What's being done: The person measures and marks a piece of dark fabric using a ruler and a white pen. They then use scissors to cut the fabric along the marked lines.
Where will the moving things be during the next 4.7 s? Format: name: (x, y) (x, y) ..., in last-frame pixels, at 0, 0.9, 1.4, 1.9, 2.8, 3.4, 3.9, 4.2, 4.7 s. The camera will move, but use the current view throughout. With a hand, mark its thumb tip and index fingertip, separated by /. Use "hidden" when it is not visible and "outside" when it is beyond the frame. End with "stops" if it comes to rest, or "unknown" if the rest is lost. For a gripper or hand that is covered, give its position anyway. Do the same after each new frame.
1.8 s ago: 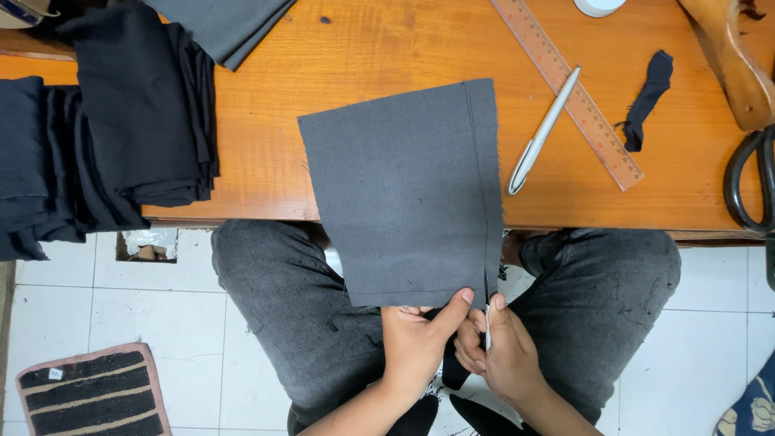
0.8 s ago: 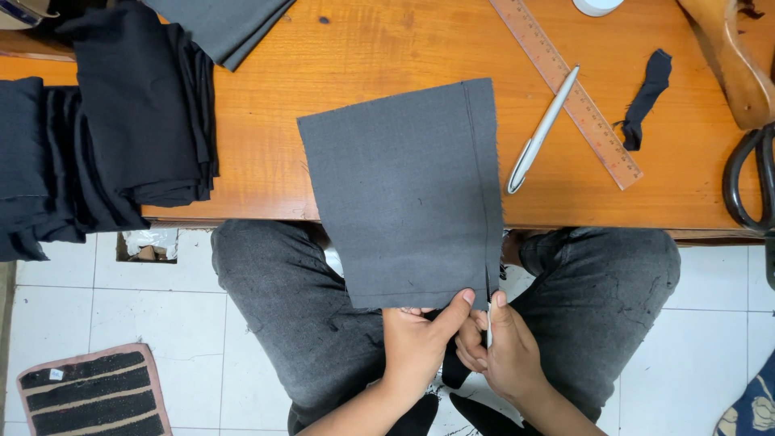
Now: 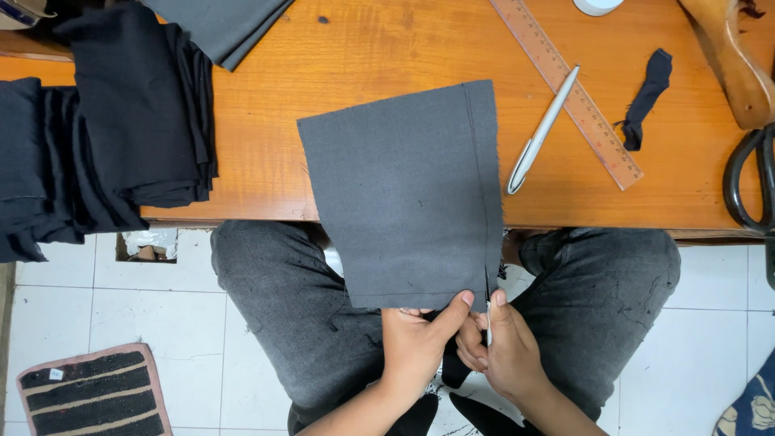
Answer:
left hand: (468, 294)/(464, 311) (464, 295)/(454, 306) (458, 290)/(449, 290) (457, 291)/(450, 288) (458, 294)/(450, 292) (458, 297)/(448, 292) (457, 299)/(450, 293) stops
right hand: (497, 291)/(484, 358) (495, 292)/(481, 358) (499, 289)/(482, 353) (496, 287)/(482, 351) (497, 284)/(485, 350) (497, 284)/(486, 351) (497, 284)/(485, 350) (499, 283)/(486, 350) (501, 284)/(486, 332)

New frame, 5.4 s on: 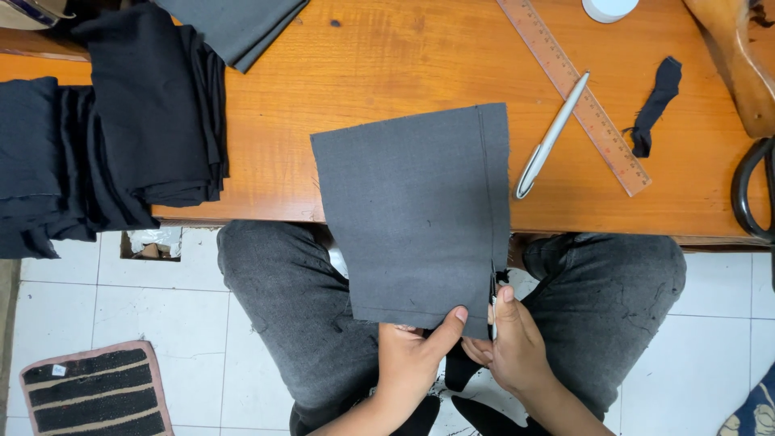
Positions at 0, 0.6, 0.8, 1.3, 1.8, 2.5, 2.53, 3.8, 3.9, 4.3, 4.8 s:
small thread snip scissors: (494, 302) (494, 300) (494, 300) (493, 301) (493, 298) (494, 295) (493, 295) (495, 290) stops
left hand: (460, 309)/(452, 292) (459, 312)/(451, 293) (460, 313)/(451, 295) (457, 313)/(448, 295) (459, 315)/(448, 296) (458, 315)/(449, 296) (458, 314)/(449, 296) (456, 323)/(444, 297) (455, 322)/(444, 299) (454, 324)/(443, 301) (450, 324)/(444, 313)
right hand: (505, 288)/(490, 342) (503, 287)/(492, 337) (503, 286)/(481, 334) (503, 287)/(482, 338) (503, 285)/(475, 328) (505, 280)/(465, 310) (504, 281)/(463, 307) (507, 276)/(477, 315) (506, 277)/(484, 322) (506, 275)/(482, 324) (507, 270)/(483, 323)

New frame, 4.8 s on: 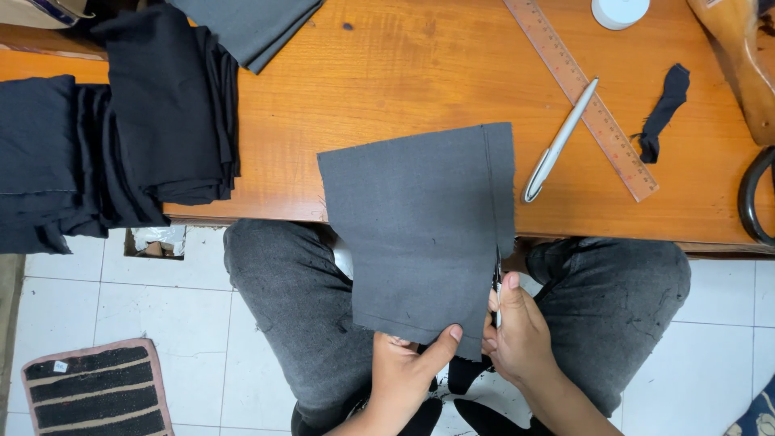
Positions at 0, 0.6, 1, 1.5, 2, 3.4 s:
dark gray marked fabric piece: (423, 235) (423, 236) (423, 239) (427, 240) (426, 243) (422, 218)
small thread snip scissors: (499, 288) (500, 286) (501, 282) (504, 280) (505, 278) (510, 248)
left hand: (456, 327)/(450, 316) (455, 328)/(449, 323) (453, 329)/(449, 326) (455, 331)/(452, 335) (454, 335)/(448, 345) (445, 299)/(435, 322)
right hand: (512, 274)/(488, 327) (513, 273)/(488, 327) (514, 270)/(492, 315) (517, 267)/(497, 324) (518, 263)/(499, 308) (529, 231)/(501, 275)

